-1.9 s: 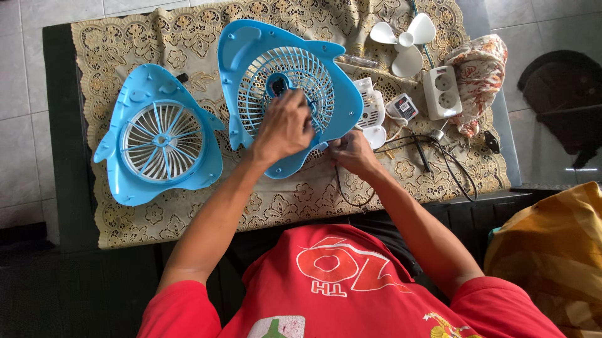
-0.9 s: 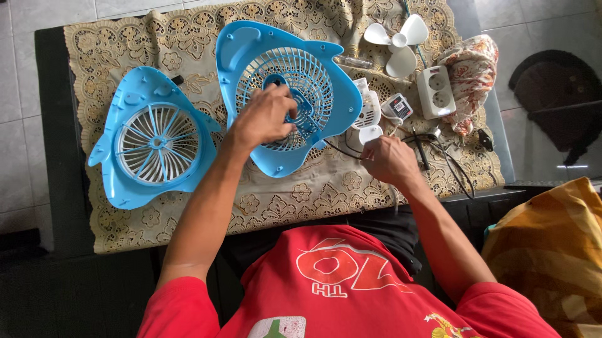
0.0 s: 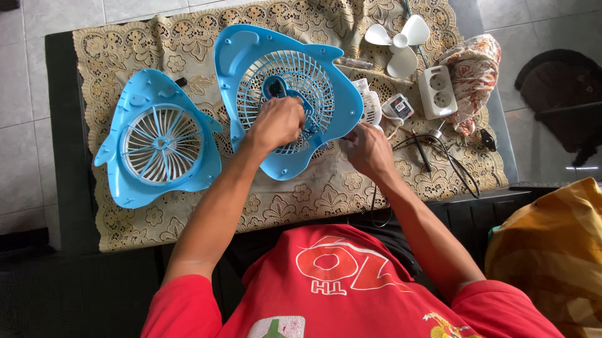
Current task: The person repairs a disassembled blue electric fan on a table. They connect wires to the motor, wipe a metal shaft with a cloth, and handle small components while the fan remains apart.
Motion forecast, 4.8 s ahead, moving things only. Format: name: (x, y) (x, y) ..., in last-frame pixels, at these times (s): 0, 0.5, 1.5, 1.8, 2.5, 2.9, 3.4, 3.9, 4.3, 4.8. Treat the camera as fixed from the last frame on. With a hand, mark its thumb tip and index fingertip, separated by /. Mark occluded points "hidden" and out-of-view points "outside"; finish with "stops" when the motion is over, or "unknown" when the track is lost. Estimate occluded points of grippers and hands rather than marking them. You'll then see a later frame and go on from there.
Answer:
blue fan rear housing with white grille: (285, 96) (289, 96) (292, 93) (294, 91) (297, 91) (296, 91) (296, 89) (292, 93) stops
small dark fan motor with wires: (283, 127) (282, 128) (278, 119) (276, 114) (278, 110) (277, 110) (270, 107) (265, 104) stops
black power cord: (374, 199) (374, 195) (370, 196) (370, 193) (372, 187) (372, 188) (369, 193) (368, 193) stops
left hand: (294, 127)/(299, 128) (276, 124)/(268, 93) (281, 129)/(268, 101) (277, 130)/(267, 95) (281, 126)/(270, 91) (280, 126)/(270, 91) (275, 124)/(261, 87) stops
right hand: (351, 142)/(347, 137) (343, 137)/(342, 134) (311, 123)/(306, 123) (312, 122)/(307, 122) (310, 126)/(305, 123) (312, 126)/(310, 125) (293, 119)/(294, 113) (295, 124)/(287, 111) (292, 125)/(286, 114) (293, 125)/(293, 115)

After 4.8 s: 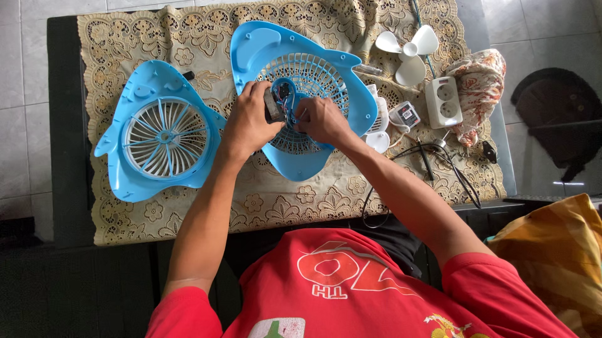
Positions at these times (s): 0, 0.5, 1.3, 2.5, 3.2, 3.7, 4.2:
small dark fan motor with wires: (273, 106) (274, 104) (283, 106) (307, 105) (307, 105) (311, 100) (315, 92)
left hand: (282, 123)/(270, 85) (283, 120)/(271, 82) (291, 120)/(280, 83) (290, 124)/(283, 90) (282, 102)/(283, 96) (282, 122)/(296, 110) (289, 94)/(290, 101)
right hand: (299, 127)/(299, 117) (305, 132)/(301, 122) (303, 125)/(304, 118) (321, 103)/(316, 94) (323, 102)/(313, 88) (327, 102)/(323, 87) (325, 93)/(325, 74)

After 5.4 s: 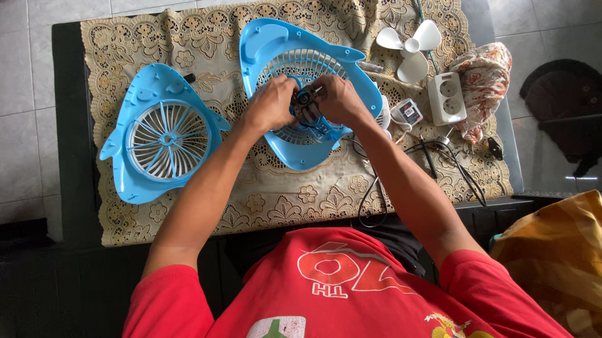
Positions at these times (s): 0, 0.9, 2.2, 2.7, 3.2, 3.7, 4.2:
left hand: (297, 123)/(294, 92) (294, 114)/(291, 99) (262, 88)/(249, 84) (261, 89)/(254, 89) (259, 92)/(253, 92) (260, 92)/(255, 96) (261, 87)/(257, 89)
right hand: (320, 99)/(315, 88) (323, 101)/(312, 91) (302, 124)/(314, 92) (302, 126)/(311, 90) (301, 121)/(314, 90) (301, 123)/(312, 92) (300, 127)/(314, 94)

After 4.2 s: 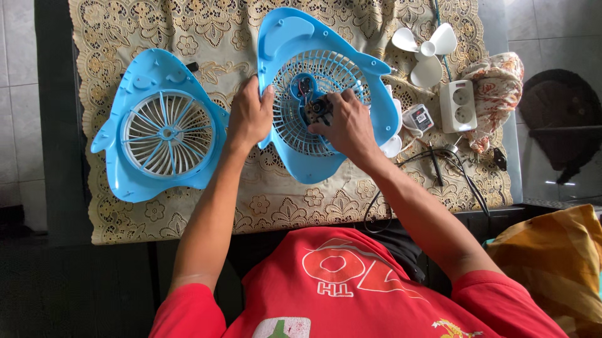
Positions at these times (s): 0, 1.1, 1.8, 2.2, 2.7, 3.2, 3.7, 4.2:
blue fan rear housing with white grille: (322, 96) (338, 94) (337, 96) (333, 97) (319, 98) (312, 98) stops
small dark fan motor with wires: (319, 111) (335, 116) (334, 118) (331, 118) (315, 119) stops
left hand: (271, 87)/(265, 87) (337, 133)/(341, 101) (333, 134)/(335, 109) (328, 135)/(335, 110) (302, 144)/(301, 103) (299, 134)/(295, 109) stops
right hand: (310, 132)/(327, 97) (374, 142)/(380, 137) (369, 151)/(376, 146) (366, 154)/(371, 151) (361, 141)/(367, 101) (323, 133)/(317, 102) stops

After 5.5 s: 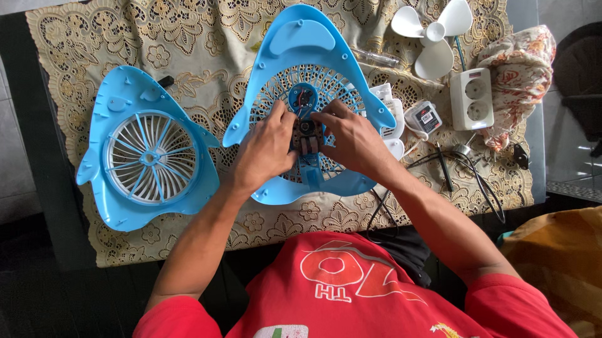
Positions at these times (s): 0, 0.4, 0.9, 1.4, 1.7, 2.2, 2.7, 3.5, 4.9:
blue fan rear housing with white grille: (307, 110) (307, 107) (307, 109) (307, 106) (305, 99) (306, 96) (307, 103) stops
small dark fan motor with wires: (308, 134) (307, 131) (307, 133) (306, 131) (306, 125) (306, 122) (308, 118) stops
white and orange patterned cloth: (519, 81) (519, 81) (519, 81) (519, 81) (519, 81) (519, 81) (519, 81) (519, 81) (534, 71)
metal rotor with shaft: (462, 150) (462, 150) (462, 150) (462, 150) (462, 150) (462, 150) (465, 147) (471, 142) (417, 182)
left hand: (294, 152)/(289, 124) (289, 145)/(292, 112) (293, 138)/(297, 120) (289, 143)/(289, 108) (277, 136)/(276, 104) (284, 119)/(284, 121) (320, 179)/(313, 159) (362, 210)/(361, 186) (433, 193)/(435, 184)
right hand: (322, 149)/(313, 115) (319, 149)/(313, 112) (318, 151)/(313, 113) (318, 153)/(313, 112) (319, 145)/(313, 111) (318, 140)/(313, 111) (417, 150)/(420, 129) (471, 146)/(479, 144) (549, 92)/outside

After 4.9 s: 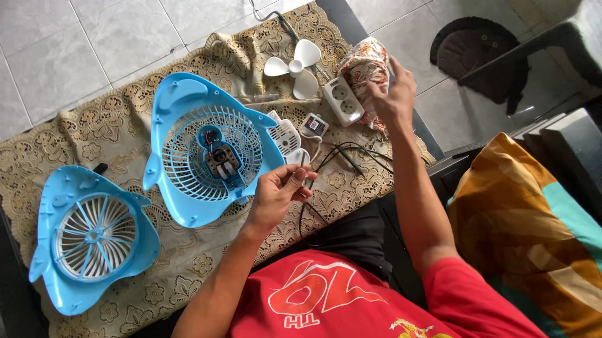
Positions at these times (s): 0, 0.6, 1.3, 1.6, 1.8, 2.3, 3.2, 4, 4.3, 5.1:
white and orange patterned cloth: (368, 78) (409, 41) (316, 149) (304, 154) (294, 161) (279, 165) (266, 164) (333, 119) (283, 171) (279, 172)
metal rotor with shaft: (300, 173) (332, 146) hidden hidden hidden (263, 187) hidden (229, 182) (242, 168) (257, 163)
left hand: (301, 172)/(311, 169) (333, 148)/(332, 140) (314, 171)/(315, 153) (295, 188)/(289, 176) (277, 186)/(272, 172) (265, 200)/(252, 187) (260, 190)/(255, 182) (231, 191)/(220, 182) (242, 186)/(238, 169) (256, 178)/(247, 167)
right hand: (368, 84)/(390, 59) (429, 57)/(443, 43) (330, 159)/(341, 133) (316, 167)/(318, 144) (298, 177)/(305, 157) (276, 178)/(286, 165) (268, 178)/(282, 170) (338, 128)/(337, 104) (288, 193)/(295, 158) (265, 187)/(272, 173)

